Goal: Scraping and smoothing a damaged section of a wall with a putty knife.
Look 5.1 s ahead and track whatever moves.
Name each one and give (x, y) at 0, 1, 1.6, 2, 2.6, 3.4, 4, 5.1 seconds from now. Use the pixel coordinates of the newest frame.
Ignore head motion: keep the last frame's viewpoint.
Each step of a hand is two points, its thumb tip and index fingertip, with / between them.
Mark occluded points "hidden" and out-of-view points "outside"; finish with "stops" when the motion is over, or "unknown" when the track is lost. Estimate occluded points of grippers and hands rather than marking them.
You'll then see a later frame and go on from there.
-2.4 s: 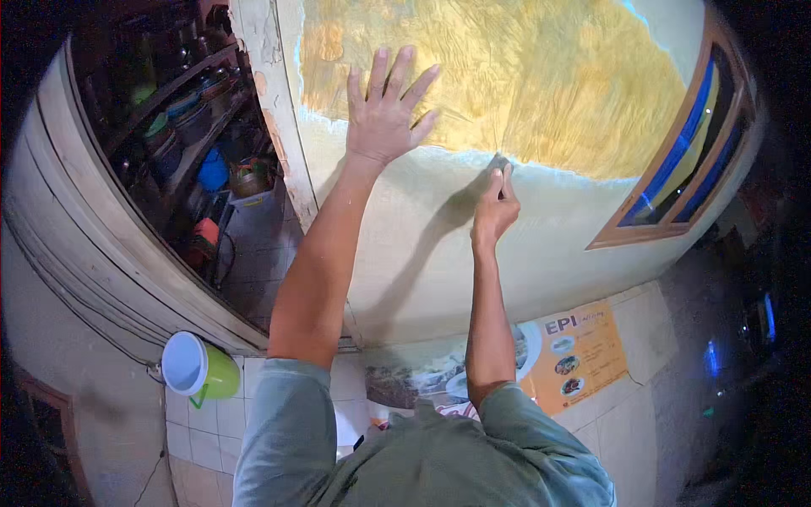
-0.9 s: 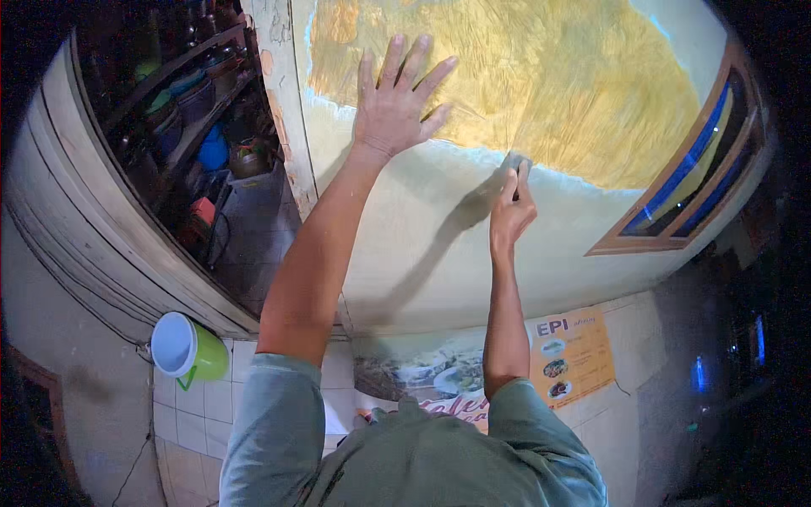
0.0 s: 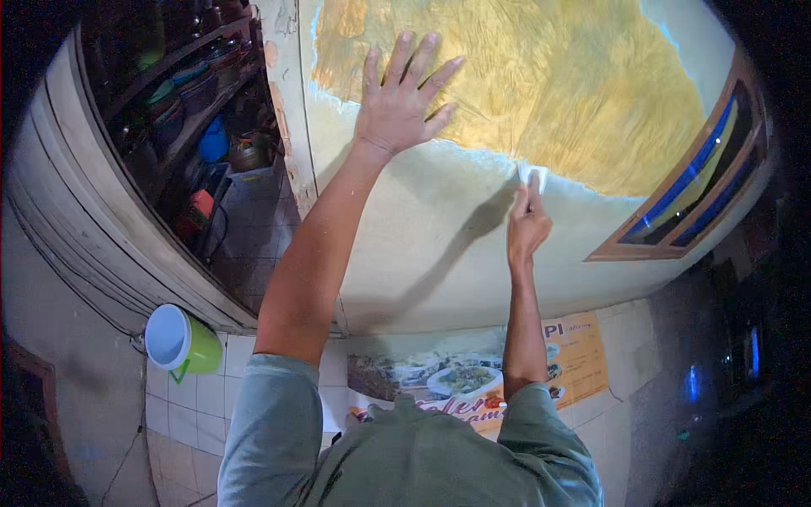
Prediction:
metal putty knife: (532, 179) (519, 168) (515, 159) (524, 166) (517, 159) (521, 166) (521, 165) (514, 162)
right hand: (520, 187)/(530, 172) (515, 184)/(523, 167) (513, 175)/(520, 154) (518, 179)/(525, 162) (513, 175)/(519, 155) (516, 178)/(521, 159) (516, 179)/(521, 161) (507, 174)/(510, 155)

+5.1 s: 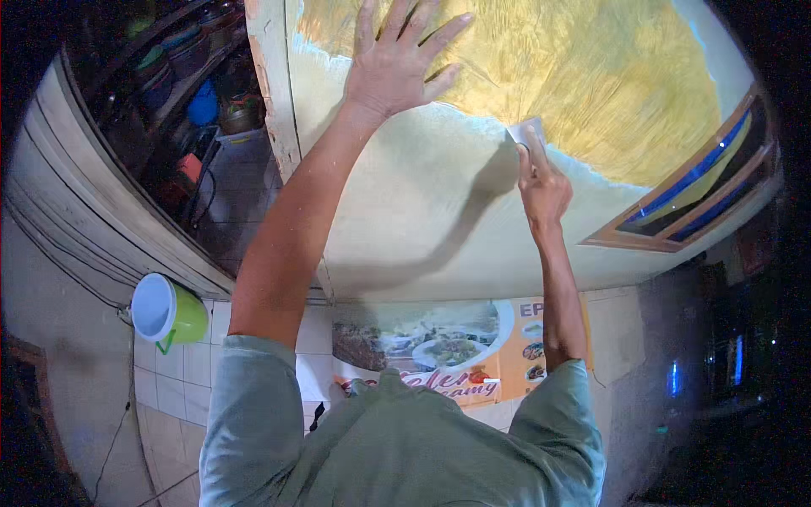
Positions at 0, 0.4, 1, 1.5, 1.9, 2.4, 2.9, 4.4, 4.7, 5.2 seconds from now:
metal putty knife: (528, 133) (510, 119) (508, 121) (495, 116) (485, 113) (523, 132) (510, 126) (506, 126) (519, 133) (510, 127)
right hand: (519, 147)/(525, 125) (506, 136)/(510, 112) (500, 139)/(503, 116) (496, 139)/(497, 114) (488, 135)/(488, 111) (516, 149)/(519, 128) (509, 144)/(512, 124) (503, 144)/(504, 122) (515, 147)/(518, 126) (507, 145)/(509, 121)

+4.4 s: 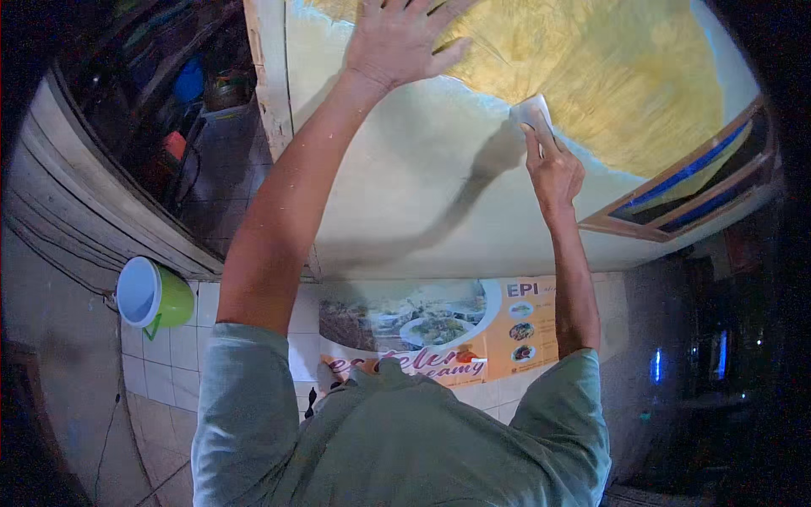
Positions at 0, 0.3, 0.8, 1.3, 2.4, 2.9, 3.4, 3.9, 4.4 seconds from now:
metal putty knife: (532, 113) (546, 122) (537, 114) (515, 102) (479, 83) (478, 82) (504, 105) (475, 81) (488, 83)
right hand: (527, 132)/(532, 108) (539, 136)/(546, 114) (531, 132)/(537, 108) (504, 119)/(510, 96) (473, 104)/(476, 79) (476, 107)/(481, 81) (498, 121)/(504, 98) (475, 104)/(480, 79) (486, 105)/(490, 77)

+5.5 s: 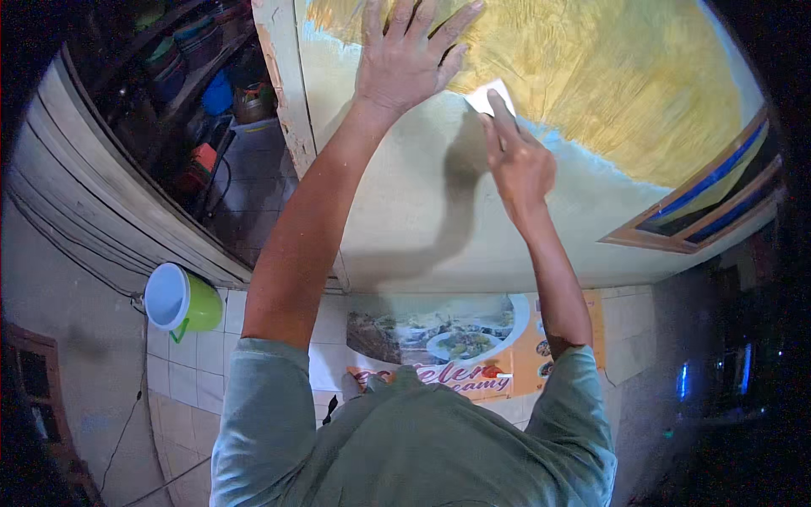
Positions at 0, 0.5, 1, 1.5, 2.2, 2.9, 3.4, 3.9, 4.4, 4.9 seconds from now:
metal putty knife: (490, 101) (505, 107) (525, 120) (557, 128) (574, 156) (579, 151) (560, 146) (561, 145) (575, 151) (545, 140)
left hand: (455, 50)/(481, 2) (457, 49)/(482, 3) (462, 48)/(487, 1) (472, 34)/outside (508, 52)/(539, 15) stops
right hand: (492, 123)/(496, 96) (498, 127)/(504, 101) (516, 135)/(523, 110) (542, 134)/(569, 122) (566, 154)/(567, 164) (565, 148)/(565, 158) (559, 148)/(559, 155) (551, 142)/(551, 155) (558, 148)/(558, 156) (540, 141)/(545, 150)

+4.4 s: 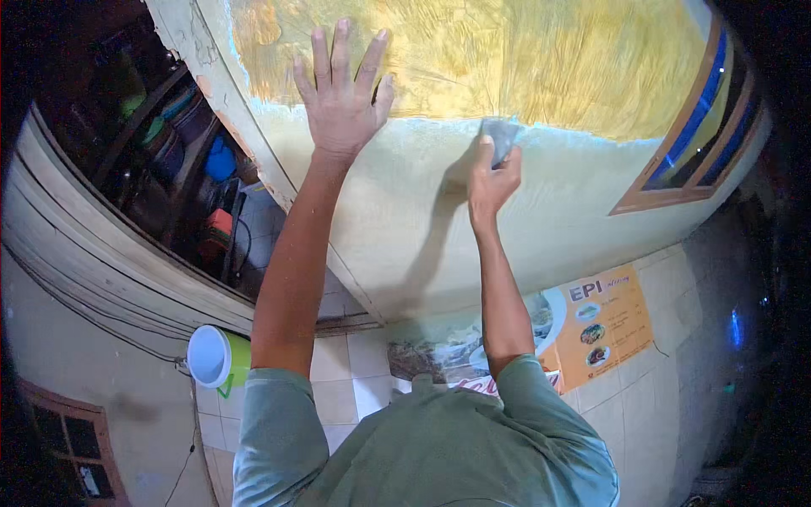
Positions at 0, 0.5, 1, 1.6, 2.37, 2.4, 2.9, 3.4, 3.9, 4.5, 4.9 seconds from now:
metal putty knife: (498, 138) (465, 140) (501, 139) (510, 137) (478, 155) (473, 159) (496, 156) (422, 170) (436, 151) (416, 141) (387, 147)
right hand: (476, 143)/(484, 150) (458, 143)/(471, 148) (482, 141)/(489, 150) (490, 140)/(497, 148) (478, 156)/(488, 161) (471, 159)/(483, 163) (474, 158)/(484, 164) (419, 170)/(437, 173) (411, 156)/(425, 164) (392, 149)/(407, 154) (370, 153)/(387, 155)

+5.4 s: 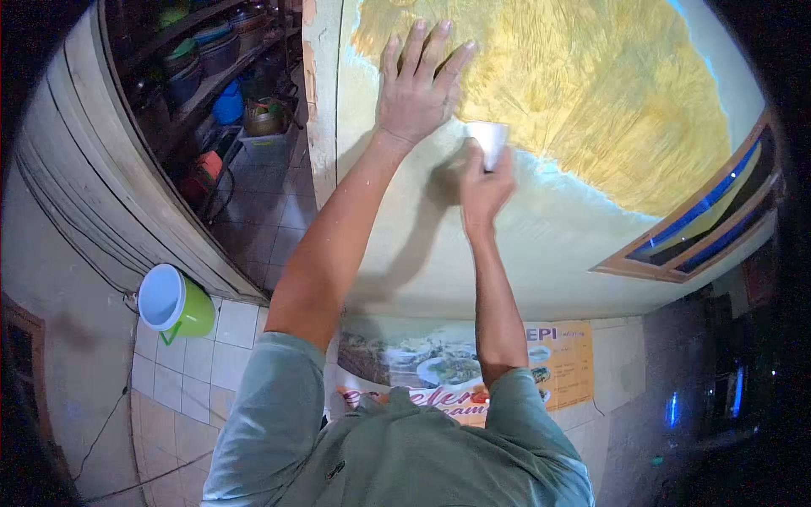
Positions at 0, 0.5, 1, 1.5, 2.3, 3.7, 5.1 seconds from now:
metal putty knife: (488, 142) (478, 151) (461, 137) (439, 121) (456, 139) (364, 84) outside
left hand: (451, 81)/(471, 49) (416, 149)/(407, 106) (397, 189)/(385, 127) (381, 199)/(384, 133) (370, 214)/(384, 146) (354, 136)/(313, 78) outside
right hand: (480, 144)/(488, 156) (467, 150)/(479, 162) (449, 141)/(468, 155) (432, 133)/(458, 142) (436, 148)/(462, 156) unknown

